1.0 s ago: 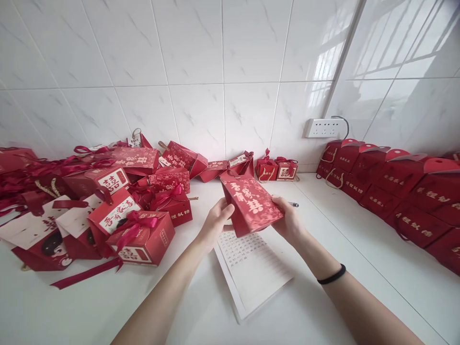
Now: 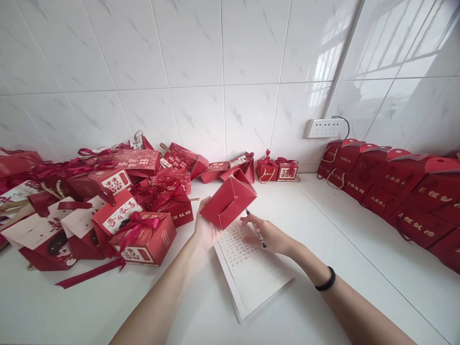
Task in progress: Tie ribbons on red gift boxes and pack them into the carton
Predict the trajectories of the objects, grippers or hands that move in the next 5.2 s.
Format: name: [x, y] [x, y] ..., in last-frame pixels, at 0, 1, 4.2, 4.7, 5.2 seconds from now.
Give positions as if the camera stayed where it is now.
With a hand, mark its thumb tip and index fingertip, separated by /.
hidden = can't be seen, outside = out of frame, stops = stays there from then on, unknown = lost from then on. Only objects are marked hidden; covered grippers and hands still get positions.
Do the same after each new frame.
red gift box with gold floral print: [227, 198] [237, 194] hidden hidden hidden
black and clear pen: [256, 229] [257, 242] [257, 242] [254, 240] [263, 229]
right hand: [245, 240]/[243, 228] [246, 252]/[240, 238] [248, 252]/[246, 239] [246, 250]/[241, 239] [245, 222]/[247, 233]

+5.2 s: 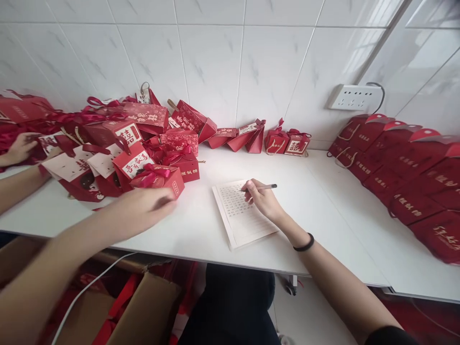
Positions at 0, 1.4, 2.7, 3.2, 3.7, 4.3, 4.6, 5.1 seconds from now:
red gift box with white cartoon couple flap: [243, 136] [243, 136] [243, 136] [243, 136] [243, 136] [237, 136] [236, 136] [236, 182]
black and clear pen: [260, 188] [264, 192] [269, 197] [258, 200] stops
left hand: [192, 203]/[184, 207] [246, 208]/[252, 202] [246, 207]/[249, 202] [241, 200]/[245, 201] [242, 193]/[239, 201] [244, 196]/[239, 200] [242, 193]/[236, 199] [227, 166]/[222, 157]
right hand: [245, 182]/[245, 192] [247, 204]/[256, 210] [264, 186]/[263, 184] [269, 186]/[263, 182] [262, 172]/[257, 174] [239, 133]/[240, 134] [245, 128]/[243, 126] [264, 165]/[265, 166]

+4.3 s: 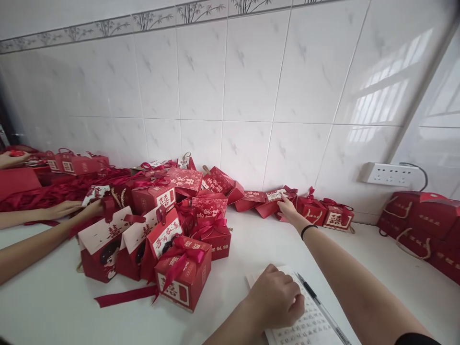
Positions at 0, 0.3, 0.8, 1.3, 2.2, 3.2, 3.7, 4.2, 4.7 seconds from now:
red gift box with white cartoon couple flap: [272, 202] [274, 204] [317, 300] [318, 316] outside [304, 330] [347, 341] [360, 344] outside
left hand: [299, 298]/[292, 305] [295, 292]/[289, 302] [286, 257]/[279, 243] [315, 275]/[309, 274] [343, 293]/[334, 272] [271, 225]/[256, 228] [328, 292]/[350, 281] [335, 303]/[368, 285] [336, 301]/[370, 285]
right hand: [273, 198]/[273, 198] [282, 196]/[279, 193] [341, 265]/[338, 264] [339, 300]/[346, 296] [347, 304]/[318, 293] [336, 287]/[304, 292] [349, 302]/[361, 279] [346, 307]/[354, 302] [352, 304]/[354, 301]

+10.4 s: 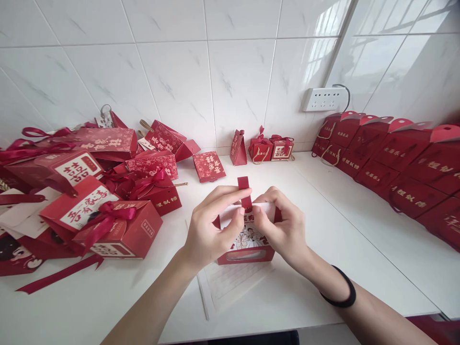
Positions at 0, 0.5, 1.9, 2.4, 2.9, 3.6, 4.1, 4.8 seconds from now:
left hand: [241, 208]/[258, 193] [240, 208]/[256, 192] [241, 207]/[254, 192] [242, 203]/[245, 187] [242, 204]/[252, 203] [240, 206]/[252, 199] [240, 206]/[249, 189] [234, 217]/[220, 166]
right hand: [255, 205]/[255, 213] [254, 206]/[255, 213] [255, 207]/[256, 213] [255, 206]/[256, 212] [253, 207]/[253, 211] [254, 207]/[252, 211] [254, 207]/[252, 205] [259, 207]/[257, 200]

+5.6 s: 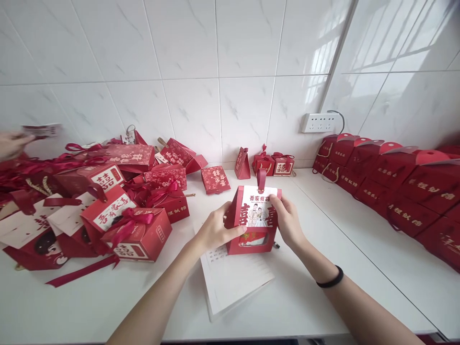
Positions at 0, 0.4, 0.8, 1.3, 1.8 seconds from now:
red gift box with white cartoon couple flap: [254, 219] [232, 196] [217, 192] [233, 197] [245, 205]
black and clear pen: [275, 245] [275, 245] [257, 230] [269, 214] [283, 208]
left hand: [247, 226]/[246, 209] [225, 199]/[224, 194] [204, 190]/[213, 190] [213, 193]/[220, 196] [240, 213]/[229, 198]
right hand: [269, 193]/[265, 202] [266, 195]/[259, 201] [254, 223]/[254, 222] [269, 204]/[263, 204] [262, 200]/[266, 201]

